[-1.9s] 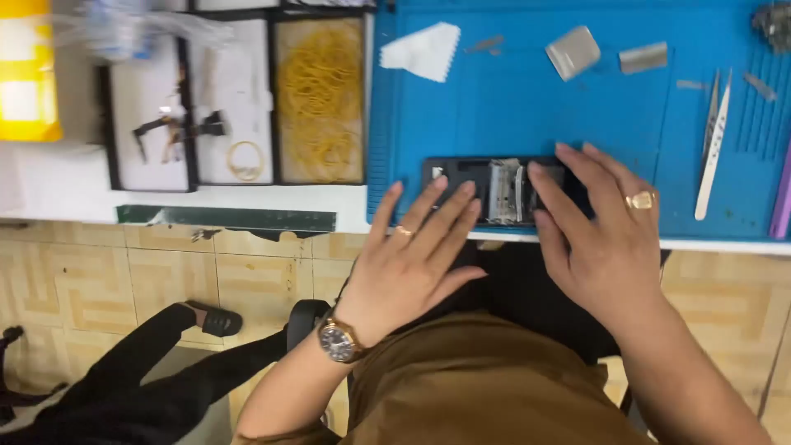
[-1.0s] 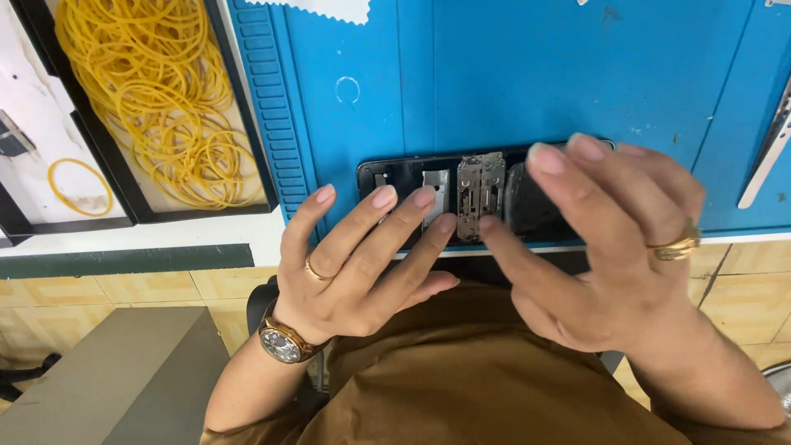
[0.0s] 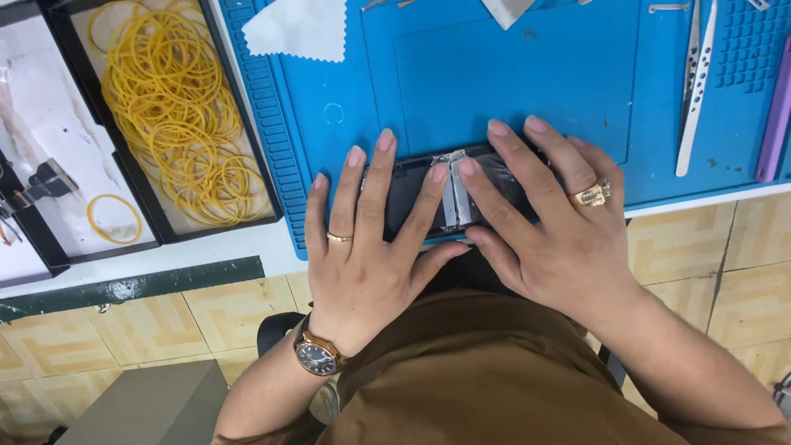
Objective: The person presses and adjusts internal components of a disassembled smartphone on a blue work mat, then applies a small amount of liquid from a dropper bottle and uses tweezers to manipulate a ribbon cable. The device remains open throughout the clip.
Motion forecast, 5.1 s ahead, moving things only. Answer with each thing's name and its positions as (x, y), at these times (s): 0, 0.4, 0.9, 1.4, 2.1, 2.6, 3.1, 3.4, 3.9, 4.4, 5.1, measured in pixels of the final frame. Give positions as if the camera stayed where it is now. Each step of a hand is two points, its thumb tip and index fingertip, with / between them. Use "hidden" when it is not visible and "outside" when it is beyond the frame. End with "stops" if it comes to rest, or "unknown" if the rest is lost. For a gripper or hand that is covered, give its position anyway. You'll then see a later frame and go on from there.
left hand: (473, 244)/(444, 168) (470, 333)/(451, 265) (480, 268)/(447, 185) (470, 276)/(447, 202) (463, 253)/(438, 187) (469, 325)/(459, 278) (433, 274)/(406, 219) (446, 253)/(436, 200) (452, 244)/(445, 186) (467, 238)/(456, 183) (490, 259)/(462, 199)
right hand: (463, 231)/(460, 167) (469, 224)/(467, 166) (470, 233)/(458, 164) (469, 232)/(462, 201) (470, 225)/(459, 198) (465, 222)/(455, 197) (467, 220)/(455, 198) (463, 210)/(456, 216) (457, 244)/(454, 199) (485, 245)/(472, 231) (455, 260)/(450, 160)

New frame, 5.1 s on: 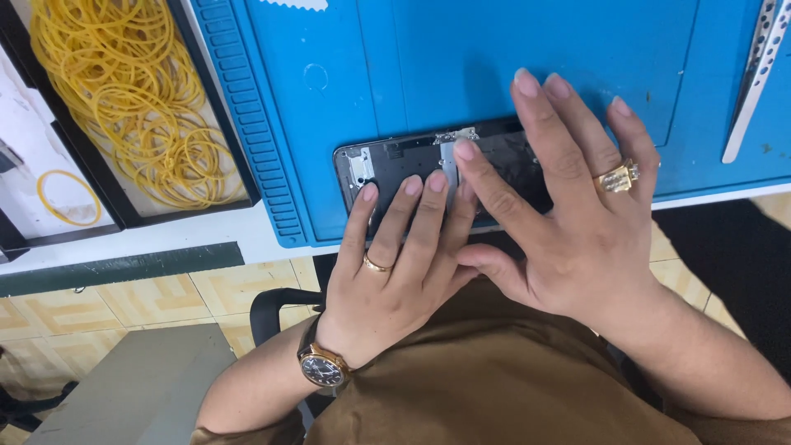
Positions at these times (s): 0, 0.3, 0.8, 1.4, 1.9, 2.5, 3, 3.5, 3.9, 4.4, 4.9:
left hand: (498, 256)/(468, 187) (487, 240)/(479, 183) (495, 249)/(484, 179) (493, 240)/(482, 176) (478, 243)/(468, 178) (473, 235)/(460, 174) (474, 205)/(487, 182) (470, 220)/(490, 180) (476, 217)/(490, 182) (464, 221)/(489, 184) (467, 219)/(488, 185)
right hand: (457, 265)/(455, 141) (477, 250)/(489, 144) (474, 260)/(487, 139) (504, 259)/(541, 136) (453, 272)/(489, 146) (488, 278)/(478, 160) (535, 255)/(531, 158) (507, 252)/(512, 144) (513, 238)/(523, 128) (515, 242)/(546, 132) (488, 244)/(504, 119)

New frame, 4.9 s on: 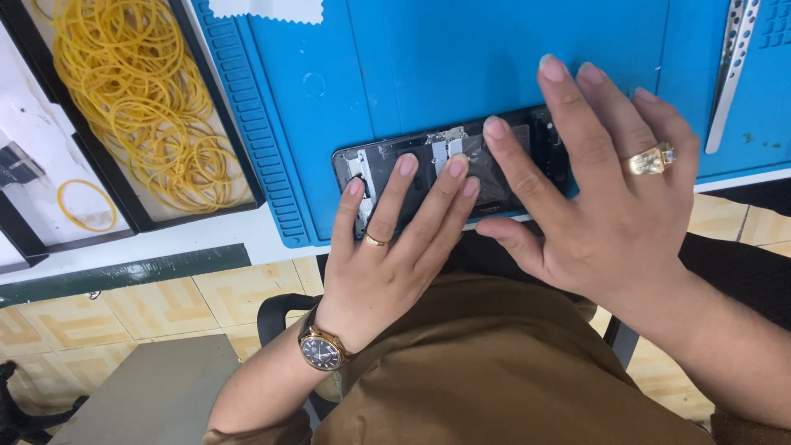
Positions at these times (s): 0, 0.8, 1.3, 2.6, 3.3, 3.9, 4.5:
black foldable phone frame: (451, 176) (451, 176) (451, 176) (451, 176) (453, 179) (462, 214) (499, 219)
left hand: (459, 214)/(477, 181) (465, 205)/(480, 176) (431, 240)/(417, 185) (402, 265)/(399, 228) (461, 218)/(396, 161) (448, 259)/(425, 248) (511, 351)/(427, 281)
right hand: (476, 234)/(487, 117) (480, 209)/(486, 119) (475, 237)/(479, 177) (532, 228)/(551, 171) (496, 211)/(527, 126) (484, 243)/(507, 217) (529, 199)/(539, 192)

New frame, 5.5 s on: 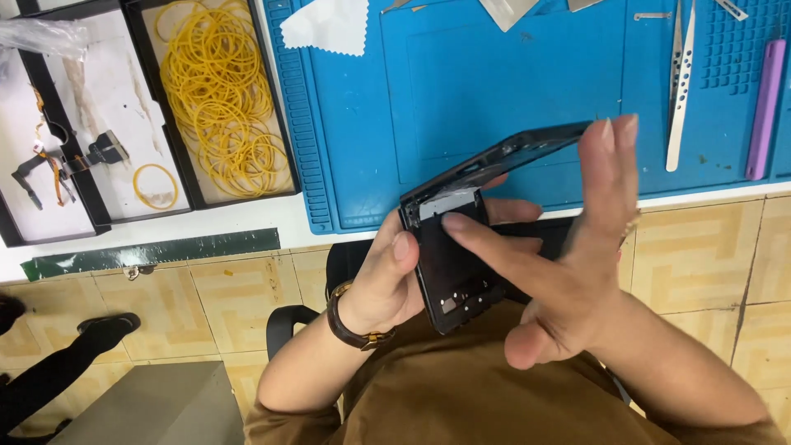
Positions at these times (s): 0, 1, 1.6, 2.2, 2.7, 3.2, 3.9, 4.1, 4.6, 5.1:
black foldable phone frame: (470, 210) (497, 242) (473, 230) (456, 247) (463, 259) (459, 255) (507, 282) (512, 290) (510, 255) (509, 272)
left hand: (407, 243)/(483, 174) (449, 255)/(507, 178) (420, 235)/(484, 159) (401, 208)/(484, 210) (417, 213)/(488, 221) (403, 212)/(497, 218) (440, 243)/(517, 294) (451, 267)/(528, 313) (454, 296)/(440, 239) (482, 310)/(421, 231)
right hand: (525, 370)/(458, 222) (496, 298)/(577, 173) (499, 293)/(503, 248) (450, 296)/(496, 193) (452, 318)/(512, 209) (457, 316)/(500, 222) (615, 370)/(544, 216) (696, 346)/(558, 209) (576, 346)/(562, 184) (594, 363)/(568, 240)

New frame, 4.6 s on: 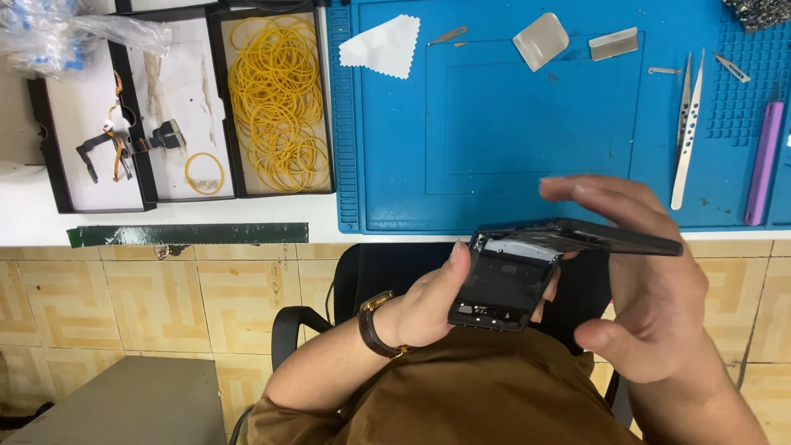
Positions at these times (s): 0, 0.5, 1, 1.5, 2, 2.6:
black foldable phone frame: (525, 262) (526, 274) (510, 265) (484, 247) (488, 245) (518, 282)
left hand: (464, 305)/(459, 246) (493, 315)/(447, 232) (431, 214)/(526, 225) (430, 201)/(519, 206) (461, 253)/(504, 182) (519, 365)/(528, 212)
right hand: (585, 332)/(581, 196) (599, 351)/(582, 244) (594, 344)/(536, 261) (520, 305)/(524, 244) (470, 291)/(503, 216) (496, 330)/(534, 214)

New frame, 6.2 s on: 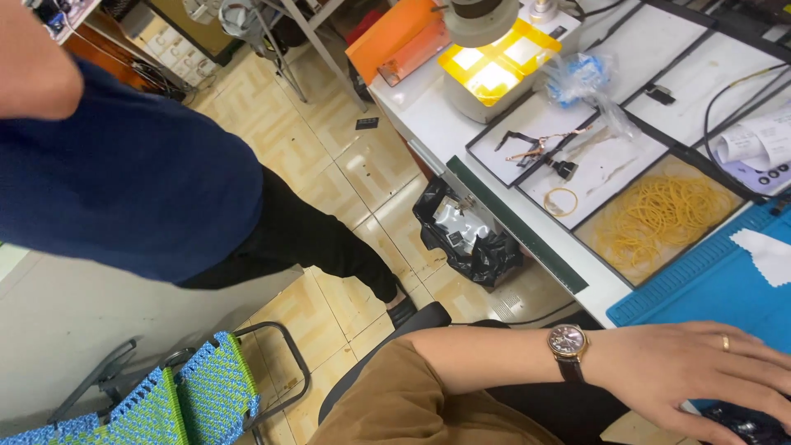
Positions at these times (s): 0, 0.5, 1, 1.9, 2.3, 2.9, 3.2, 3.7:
black foldable phone frame: (748, 424) (760, 424) (783, 398) outside outside outside stops
left hand: (736, 440)/(790, 422) outside (745, 423)/outside outside outside outside outside outside

